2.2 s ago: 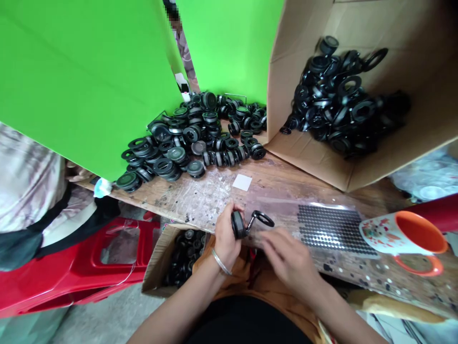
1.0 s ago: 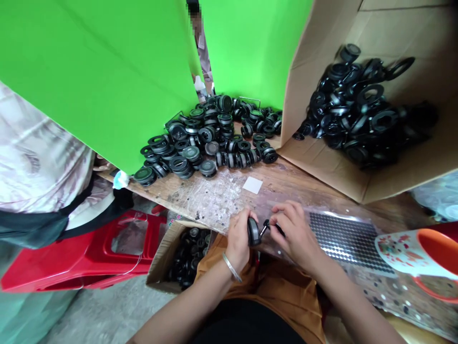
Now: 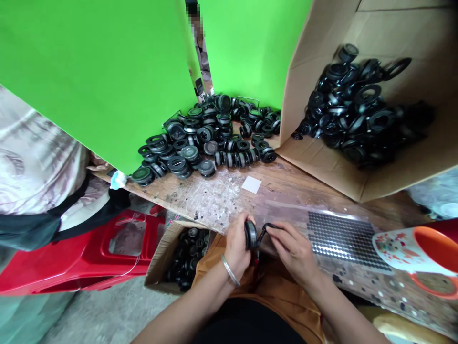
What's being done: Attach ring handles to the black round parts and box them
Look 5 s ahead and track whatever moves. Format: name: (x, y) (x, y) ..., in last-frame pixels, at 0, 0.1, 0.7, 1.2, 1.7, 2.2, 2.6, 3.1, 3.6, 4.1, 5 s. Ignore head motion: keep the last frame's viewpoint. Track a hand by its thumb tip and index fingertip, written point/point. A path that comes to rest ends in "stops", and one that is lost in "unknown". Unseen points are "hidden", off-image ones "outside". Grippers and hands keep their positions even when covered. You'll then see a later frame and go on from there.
black round part with ring handle: (256, 234) (260, 235) (271, 236) (266, 239) (262, 243) (265, 243) (271, 246) (272, 249) (271, 254) (270, 254) (264, 241)
left hand: (248, 211)/(253, 224) (250, 210)/(259, 223) (260, 213)/(266, 223) (255, 211)/(265, 226) (260, 217)/(267, 233) (262, 219)/(267, 231) (266, 227)/(274, 225) (272, 229)/(271, 238) (272, 235)/(271, 241) (271, 233)/(270, 242) (259, 215)/(269, 227)
right hand: (277, 236)/(266, 230) (281, 236)/(270, 232) (315, 223)/(311, 226) (311, 222)/(310, 226) (274, 236)/(272, 240) (277, 231)/(276, 233) (276, 228)/(277, 228) (274, 231)/(273, 234) (279, 234)/(276, 237) stops

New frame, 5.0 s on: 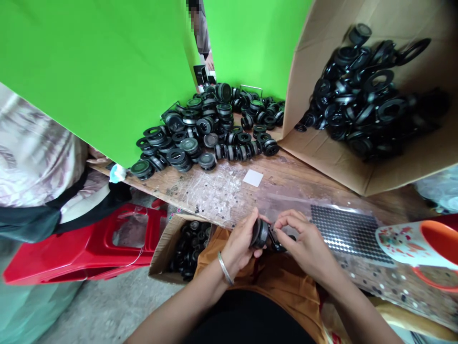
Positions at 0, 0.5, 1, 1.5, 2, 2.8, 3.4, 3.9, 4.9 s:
black round part with ring handle: (265, 234) (264, 235) (263, 234) (268, 230) (265, 229) (261, 228) (259, 228) (258, 225) (262, 215)
left hand: (260, 208)/(270, 220) (260, 210)/(267, 223) (261, 213)/(266, 223) (257, 209)/(267, 219) (253, 204)/(262, 216) (245, 205)/(259, 216) (242, 207)/(257, 217) (243, 203)/(255, 215) (239, 198)/(253, 208)
right hand: (278, 228)/(277, 234) (276, 227)/(271, 228) (276, 240)/(265, 228) (314, 222)/(312, 227) (316, 222)/(312, 223) (282, 234)/(279, 236) (274, 231)/(270, 231) (268, 244)/(262, 224) (281, 221)/(281, 208)

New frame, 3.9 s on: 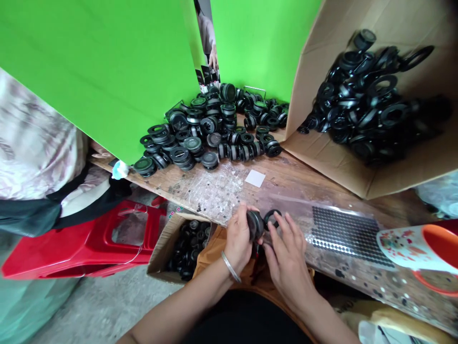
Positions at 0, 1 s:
black round part with ring handle: (261, 225) (265, 215)
right hand: (270, 244)/(265, 223) (285, 221)/(285, 208)

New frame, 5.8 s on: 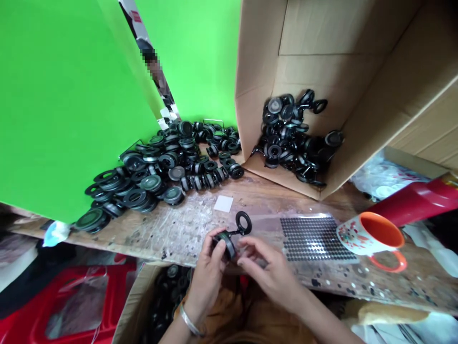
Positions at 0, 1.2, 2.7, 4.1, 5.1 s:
right hand: (245, 258)/(241, 245) (281, 244)/(280, 248) (292, 247)/(291, 252) (256, 263)/(254, 265) (252, 266)/(246, 263)

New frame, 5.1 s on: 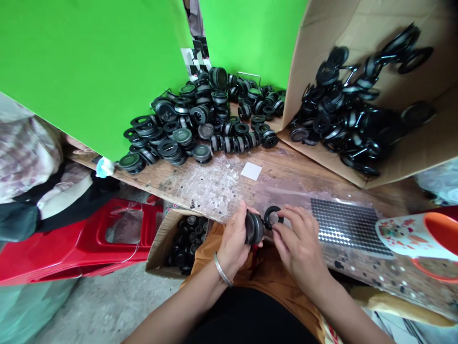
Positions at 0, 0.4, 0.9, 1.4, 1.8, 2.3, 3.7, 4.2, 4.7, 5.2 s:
black round part with ring handle: (261, 225) (258, 221) (281, 241) (265, 237) (264, 222) (258, 229) (265, 231) (264, 231) (264, 236) (258, 233)
left hand: (245, 201)/(257, 214) (244, 198)/(255, 210) (251, 207)/(270, 215) (230, 204)/(258, 235) (233, 196)/(257, 214) (234, 196)/(250, 218) (244, 196)/(255, 219) (242, 198)/(255, 220) (244, 202)/(264, 229) (238, 199)/(252, 222)
right hand: (279, 232)/(273, 228) (284, 237)/(271, 224) (299, 222)/(299, 233) (308, 227)/(301, 232) (320, 223)/(315, 225) (319, 223)/(319, 228) (321, 224)/(319, 229) (317, 224)/(318, 229) (284, 230)/(283, 233) (281, 237)/(273, 227)

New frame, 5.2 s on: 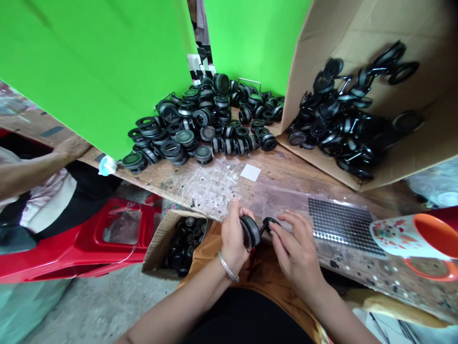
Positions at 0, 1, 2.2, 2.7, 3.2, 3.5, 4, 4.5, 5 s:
black round part with ring handle: (256, 230) (241, 211) hidden hidden hidden hidden hidden hidden hidden
black round part with ring handle: hidden hidden hidden (348, 151) (313, 173) (279, 213) (270, 223) (258, 230) (257, 238)
left hand: (237, 197)/(250, 220) (247, 223)/(244, 199) unknown
right hand: (278, 234)/(271, 224) (243, 205)/(244, 204) (312, 163)/(320, 150) (357, 148)/(351, 142) (340, 163)/(342, 157) (310, 198)/(308, 189) (314, 228)/(311, 234) (313, 229)/(312, 232) (271, 249)/(269, 254)

